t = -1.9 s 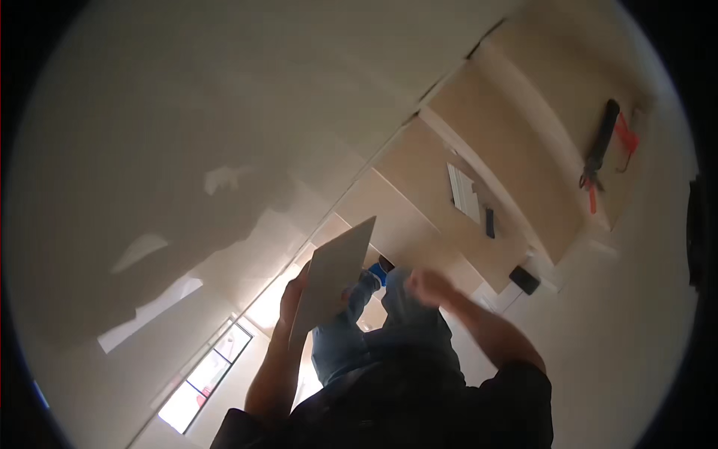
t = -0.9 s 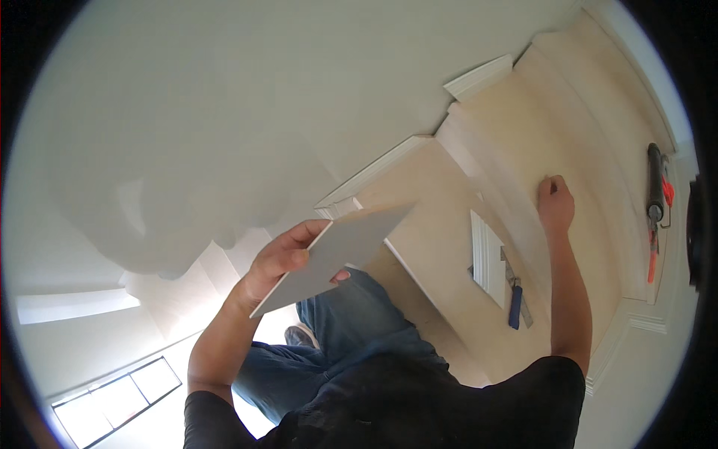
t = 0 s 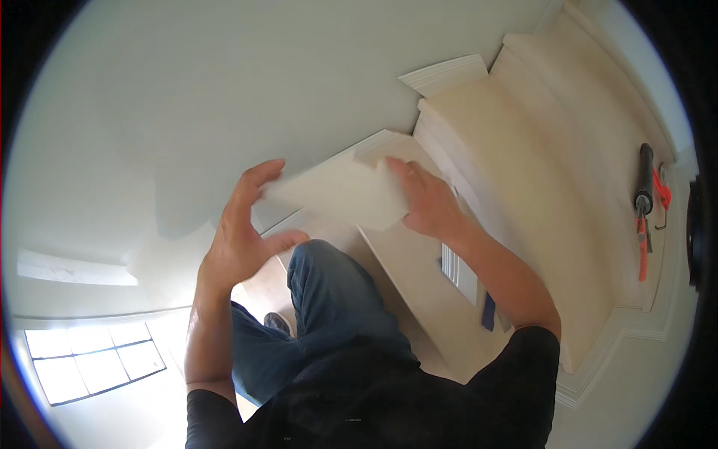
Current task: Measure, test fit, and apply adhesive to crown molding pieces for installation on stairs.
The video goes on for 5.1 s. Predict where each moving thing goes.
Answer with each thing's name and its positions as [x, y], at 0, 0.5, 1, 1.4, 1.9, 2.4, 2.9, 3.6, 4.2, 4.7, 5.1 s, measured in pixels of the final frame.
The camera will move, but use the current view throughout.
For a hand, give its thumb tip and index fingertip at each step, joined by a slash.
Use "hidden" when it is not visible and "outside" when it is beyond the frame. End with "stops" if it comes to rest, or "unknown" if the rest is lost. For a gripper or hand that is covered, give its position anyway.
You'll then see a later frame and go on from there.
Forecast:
short notched white molding piece: [346, 193] [362, 121] [394, 119] [396, 117] [400, 111] [407, 114] [406, 109] [409, 110] [409, 107] stops
medium mitered white molding piece: [447, 75] [447, 75] [437, 74] [412, 76] [411, 79] [402, 77] [411, 81] [410, 84] [408, 82] stops
left hand: [312, 234]/[300, 183] [356, 121]/[345, 129] [388, 117]/[378, 121] [390, 111]/[379, 106] [394, 110]/[381, 104] [401, 107]/[387, 109] [402, 105]/[391, 104] [397, 101]/[388, 77] [383, 107]/[394, 80] [380, 132]/[394, 105] [377, 133]/[393, 107]
right hand: [397, 209]/[382, 163] [432, 96]/[443, 61] [415, 100]/[419, 67] [418, 92]/[424, 64] [421, 91]/[427, 62] [421, 90]/[428, 59] [419, 91]/[425, 59] [425, 99]/[423, 68] [421, 95]/[421, 66] [432, 86]/[424, 67] [432, 86]/[431, 65]

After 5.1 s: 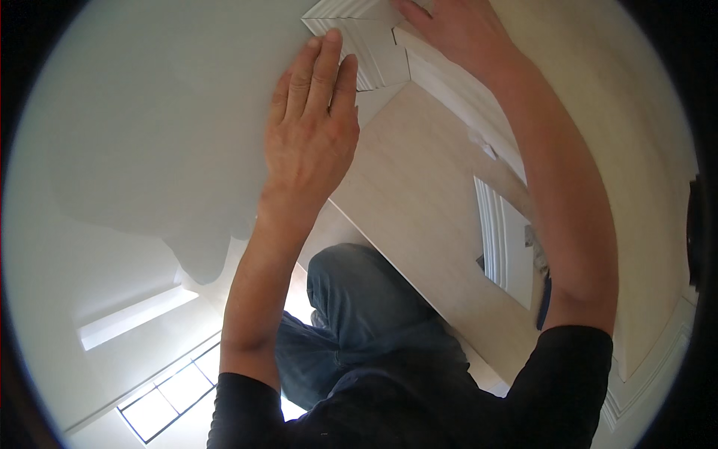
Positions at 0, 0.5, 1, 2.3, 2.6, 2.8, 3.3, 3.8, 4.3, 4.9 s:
medium mitered white molding piece: [359, 8] [364, 4] outside outside outside outside outside outside outside outside
left hand: [345, 107]/[350, 61] [337, 99]/[347, 62] [338, 94]/[346, 61] [374, 98]/[378, 57] [375, 99]/[371, 49] [383, 97]/[353, 38] [376, 91]/[329, 38] [363, 93]/[323, 39] [351, 83]/[311, 31] [361, 89]/[313, 19]
right hand: [406, 3]/outside [409, 9]/outside [416, 15]/outside [388, 17]/outside [384, 15]/outside [378, 16]/outside [374, 10]/outside [372, 10]/outside outside [417, 6]/outside

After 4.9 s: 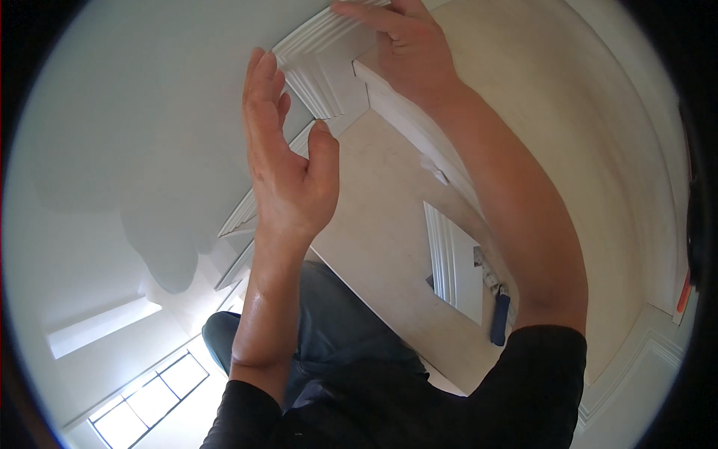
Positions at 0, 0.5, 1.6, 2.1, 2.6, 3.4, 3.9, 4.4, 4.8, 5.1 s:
short notched white molding piece: [326, 85] [336, 86] [329, 115] [332, 148] [332, 148] [306, 125] [288, 118] stops
medium mitered white molding piece: [342, 29] [351, 28] [312, 62] hidden hidden hidden [355, 26] [353, 24] [357, 23] [361, 21]
long mitered white molding piece: [246, 213] [246, 213] [246, 213] [246, 213] [246, 213] [246, 213] [264, 193] [269, 188] [264, 191] [271, 188]
left hand: [312, 126]/[271, 57] [314, 112]/[274, 49] [281, 86]/[272, 37] [323, 129]/[320, 88] [294, 117]/[303, 84] [340, 157]/[319, 119] [245, 246]/[231, 235] [249, 249]/[230, 233] [247, 252]/[228, 231] [240, 251]/[228, 231]
right hand: [377, 36]/[338, 12] [366, 47]/[334, 14] [308, 75]/[315, 28] [317, 67]/[329, 21] unknown

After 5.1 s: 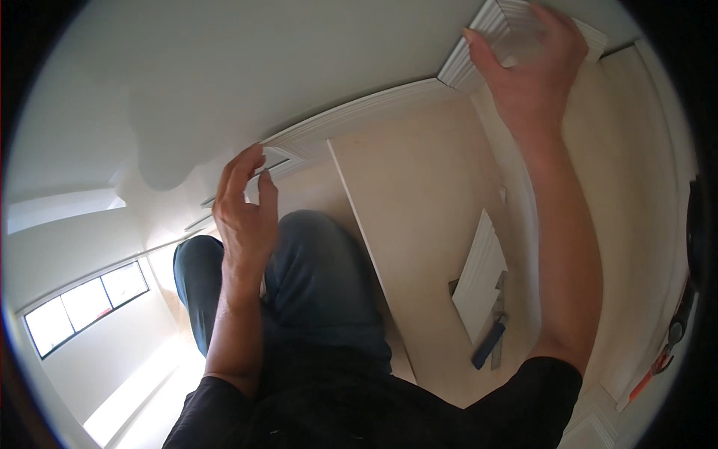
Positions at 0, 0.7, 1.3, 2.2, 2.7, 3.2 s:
short notched white molding piece: [469, 56] [488, 87] [490, 101] [492, 107] [489, 104] [474, 92]
long mitered white molding piece: [352, 114] [368, 106] [363, 103] [359, 101] [358, 101] [349, 103]
left hand: [261, 174]/[258, 143] [274, 146]/[268, 135] [277, 143]/[272, 129] [364, 121]/[390, 99] [372, 125]/[397, 99] [331, 212]/[351, 193]
right hand: [472, 36]/[533, 7] [479, 33]/[533, 3] [477, 31]/[535, 4] [479, 26]/[533, 5] [478, 27]/[533, 5] [469, 26]/outside

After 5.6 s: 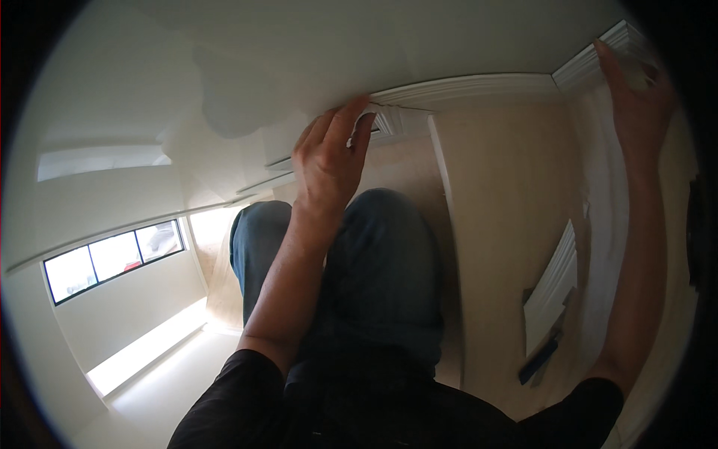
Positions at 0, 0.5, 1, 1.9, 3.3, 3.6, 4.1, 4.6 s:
short notched white molding piece: hidden [588, 68] [577, 69] [592, 55] [626, 87] [626, 91] [623, 88] [617, 85]
medium mitered white molding piece: hidden hidden hidden hidden [626, 49] [632, 56] [633, 56] [641, 64]
long mitered white molding piece: [466, 90] [468, 90] [463, 89] [456, 88] [601, 125] stops
left hand: [368, 116]/[363, 99] [367, 113]/[362, 102] [362, 109]/[362, 105] [353, 110]/[349, 102] [603, 93]/[606, 25] [602, 93]/[603, 24] [596, 87]/[599, 21] [595, 88]/[590, 18]

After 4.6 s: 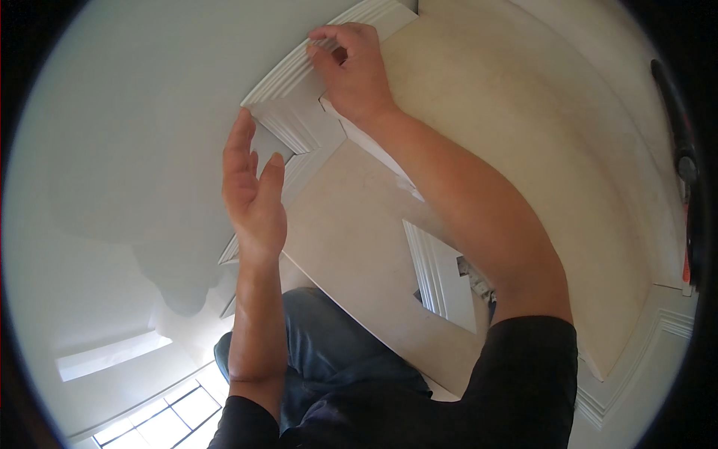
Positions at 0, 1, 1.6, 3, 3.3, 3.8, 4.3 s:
short notched white molding piece: [298, 123] [297, 119] [294, 123] [312, 135] [334, 137] [268, 233] [233, 396]
medium mitered white molding piece: [325, 56] [331, 52] [330, 53] [346, 61] [357, 65] [268, 152] [243, 345]
left hand: [275, 160]/[243, 115] [287, 135]/[250, 111] [286, 132]/[248, 111] [295, 114]/[287, 107] [314, 109]/[307, 102] [236, 193]/[235, 182] [197, 386]/[199, 376]
right hand: [312, 52]/[311, 36] [316, 61]/[310, 45] [314, 66]/[310, 48] [384, 31]/[385, 16] [396, 24]/[402, 12] [414, 15]/[425, 7] unknown

